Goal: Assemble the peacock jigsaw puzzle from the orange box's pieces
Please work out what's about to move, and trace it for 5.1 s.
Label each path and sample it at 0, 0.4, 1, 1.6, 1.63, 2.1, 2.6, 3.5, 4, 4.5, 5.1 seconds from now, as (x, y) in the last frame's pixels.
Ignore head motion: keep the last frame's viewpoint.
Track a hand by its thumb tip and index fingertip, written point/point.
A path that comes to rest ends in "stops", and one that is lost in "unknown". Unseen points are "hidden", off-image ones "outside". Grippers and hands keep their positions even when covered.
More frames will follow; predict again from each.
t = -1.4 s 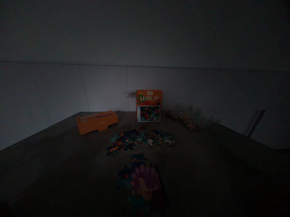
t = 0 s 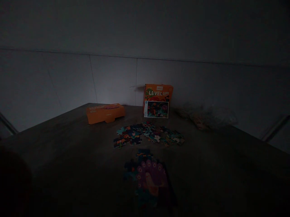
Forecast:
dark jigsaw piece with orange pattern: (121, 142) (121, 142) (120, 139) (128, 144) (128, 143) (120, 135) (119, 133) (122, 136) (126, 135) hidden hidden

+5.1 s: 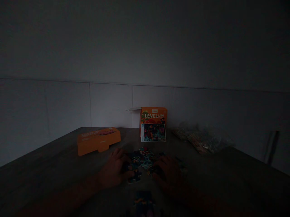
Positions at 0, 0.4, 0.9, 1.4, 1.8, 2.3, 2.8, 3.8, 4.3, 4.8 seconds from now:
left hand: (135, 173)/(131, 164) (132, 171)/(130, 163) (133, 175)/(131, 164) (129, 168)/(134, 165) (132, 176)/(134, 167) (132, 180)/(132, 171) (134, 182)/(133, 166) (133, 186)/(142, 183) (124, 157)/(127, 156) (134, 185)/(143, 176)
right hand: (155, 174)/(153, 168) (155, 174)/(154, 168) (155, 175)/(154, 169) (155, 175)/(154, 169) (156, 174)/(154, 169) (155, 176)/(153, 170) (154, 177)/(152, 172) (150, 199)/(143, 184) (157, 170)/(157, 159) (156, 174)/(155, 163)

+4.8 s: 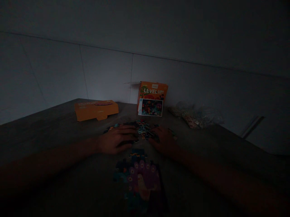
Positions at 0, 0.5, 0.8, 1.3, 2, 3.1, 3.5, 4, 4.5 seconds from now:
partly assembled peacock puzzle section: (141, 177) (141, 177) (141, 177) (141, 177) (141, 177) (138, 165) stops
left hand: (130, 144)/(139, 139) (129, 142)/(137, 139) (129, 141)/(136, 139) (129, 143)/(139, 138) (134, 164)/(148, 156) (129, 173)/(147, 166) (127, 187)/(136, 190) (131, 206)/(144, 207) (127, 202)/(149, 193)
right hand: (150, 139)/(150, 131) (149, 141)/(146, 134) (157, 130)/(157, 125) unknown

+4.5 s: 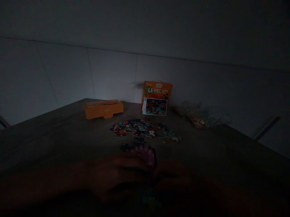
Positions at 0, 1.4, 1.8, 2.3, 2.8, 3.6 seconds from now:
left hand: (133, 193)/(153, 186) (129, 195)/(149, 197) (130, 195)/(150, 195) (131, 194)/(152, 194) (131, 194)/(151, 194) (131, 193)/(157, 183)
right hand: (164, 212)/(155, 193) (165, 199)/(155, 182) (164, 198)/(156, 182) (164, 196)/(156, 182) (163, 193)/(157, 184) (163, 190)/(154, 180)

